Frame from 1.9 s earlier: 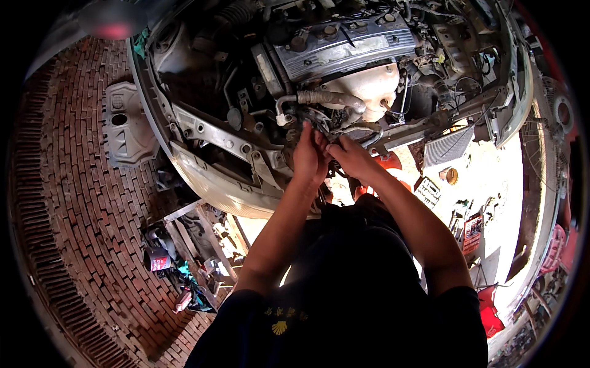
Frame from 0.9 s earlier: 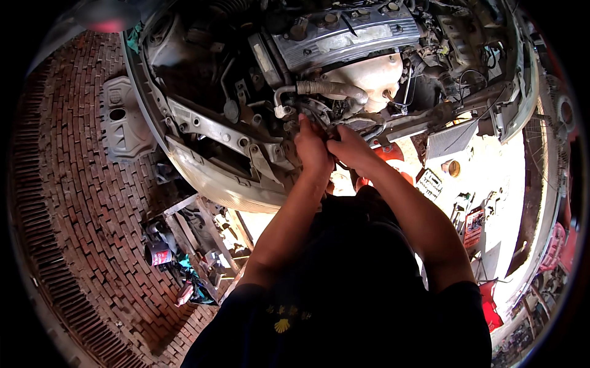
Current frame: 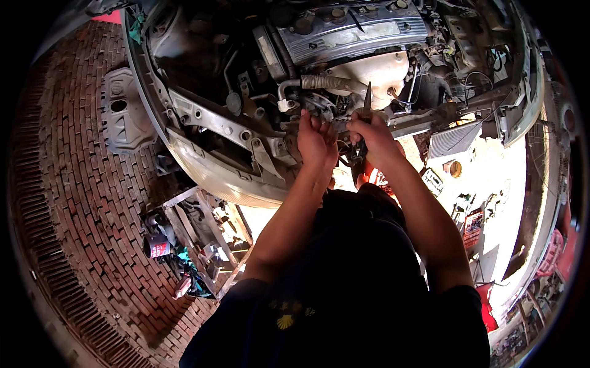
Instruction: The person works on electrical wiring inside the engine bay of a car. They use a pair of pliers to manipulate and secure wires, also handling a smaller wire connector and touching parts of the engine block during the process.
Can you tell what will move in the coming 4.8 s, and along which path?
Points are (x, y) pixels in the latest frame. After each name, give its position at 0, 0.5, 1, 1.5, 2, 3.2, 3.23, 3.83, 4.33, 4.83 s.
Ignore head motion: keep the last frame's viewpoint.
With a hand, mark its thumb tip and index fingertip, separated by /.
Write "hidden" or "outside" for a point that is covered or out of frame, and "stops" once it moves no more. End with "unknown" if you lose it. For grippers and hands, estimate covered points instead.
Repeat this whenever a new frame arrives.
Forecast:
needle-nose pliers with red and black handles: (366, 116) (350, 109) (337, 127) (356, 118) (342, 127) (356, 120) (355, 120) (377, 125) (348, 175) (380, 159)
left hand: (302, 110)/(311, 130) (307, 110)/(315, 132) (318, 112)/(320, 126) (330, 117)/(331, 124) (329, 118)/(329, 128) (336, 114)/(337, 121) stops
right hand: (347, 123)/(347, 122) (334, 120)/(336, 121) (340, 129)/(338, 119) (342, 118)/(344, 126) (345, 128)/(345, 120) (352, 123)/(356, 110) (351, 124)/(353, 109) (359, 129)/(360, 130) (336, 185)/(326, 175) (358, 166)/(355, 159)

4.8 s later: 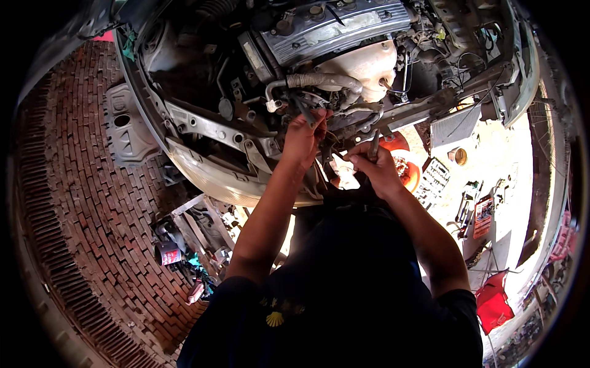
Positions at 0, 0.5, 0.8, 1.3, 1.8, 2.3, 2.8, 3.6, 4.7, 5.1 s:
needle-nose pliers with red and black handles: (373, 151) (347, 173) (350, 168) (362, 117) (344, 107) (341, 106) (332, 97) (369, 119) (396, 164) (388, 162)
small black connector with red wire leads: hidden hidden (329, 180) (345, 133) (331, 127) (332, 133) (333, 137) (350, 142) (378, 166) (373, 168)
thin yellow harness wire: (329, 132) (325, 129) (325, 132) (328, 122) (317, 118) (316, 117) (311, 108) (328, 107) stops
left hand: (321, 111)/(325, 115) (321, 113)/(326, 115) (321, 116)/(325, 117) (319, 111)/(324, 110) (314, 108)/(319, 106) (317, 110)/(320, 108) (322, 112)/(326, 111) (317, 137)/(311, 128) (375, 146)/(375, 139) (374, 149)/(374, 141)
right hand: (352, 159)/(349, 153) (338, 187)/(329, 169) (340, 185)/(329, 174) (346, 122)/(344, 119) (328, 114)/(331, 112) (326, 115)/(330, 113) (328, 109)/(331, 106) (351, 125)/(352, 125) (379, 183)/(376, 166) (373, 180)/(371, 158)

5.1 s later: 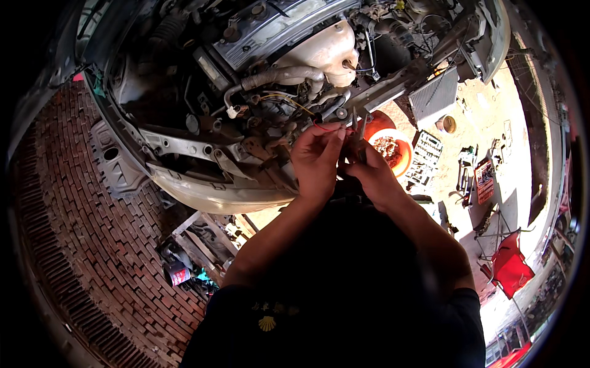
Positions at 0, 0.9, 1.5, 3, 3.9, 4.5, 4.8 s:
needle-nose pliers with red and black handles: (357, 143) (347, 136) hidden (262, 32) (261, 38) stops
small black connector with red wire leads: (342, 152) (329, 143) hidden (304, 161) (306, 150) (320, 146) (329, 155)
left hand: (339, 132)/(337, 124) (321, 125)/(329, 127) (305, 106)/(307, 127) (298, 160)/(305, 174) (282, 143)/(291, 150) (305, 156)/(306, 152) (322, 162)/(326, 152)
right hand: (346, 165)/(341, 143) (333, 153)/(328, 145) (324, 143)/(320, 145) (262, 44)/(261, 23) (326, 147)/(313, 123) (333, 142)/(340, 146) (335, 148)/(340, 154)

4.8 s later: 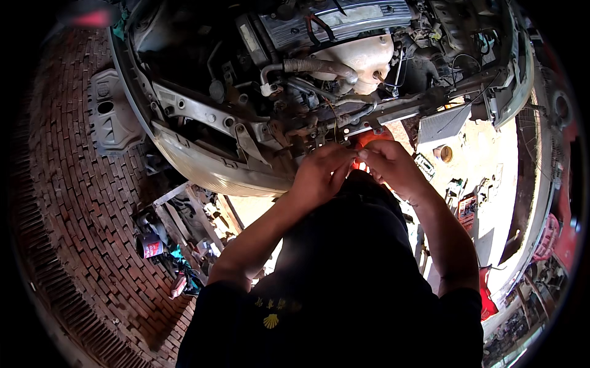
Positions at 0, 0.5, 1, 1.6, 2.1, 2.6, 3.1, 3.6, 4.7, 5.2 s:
small black connector with red wire leads: (355, 157) (355, 160) (357, 160) (356, 162) (357, 162) (345, 162) (330, 142) (321, 141) (322, 141) (330, 136)
thin yellow harness wire: (334, 112) (334, 112) (334, 112) (334, 112) (334, 112) (334, 112) (328, 114) (319, 113) stops
left hand: (347, 162)/(354, 153) (348, 160)/(353, 153) (346, 160)/(352, 153) (350, 162)/(354, 154) (351, 159)/(355, 151) (319, 114)/(310, 106) (312, 112)/(311, 108) (313, 113)/(315, 106) (319, 113)/(315, 108) (319, 112)/(316, 109)
right hand: (363, 152)/(363, 159) (365, 159)/(365, 155) (365, 162)/(368, 148) (365, 161)/(368, 156) (358, 169)/(351, 150) (350, 152)/(348, 150) (335, 135)/(336, 135) (328, 135)/(331, 135) (326, 131)/(328, 130) (329, 115)/(332, 112)

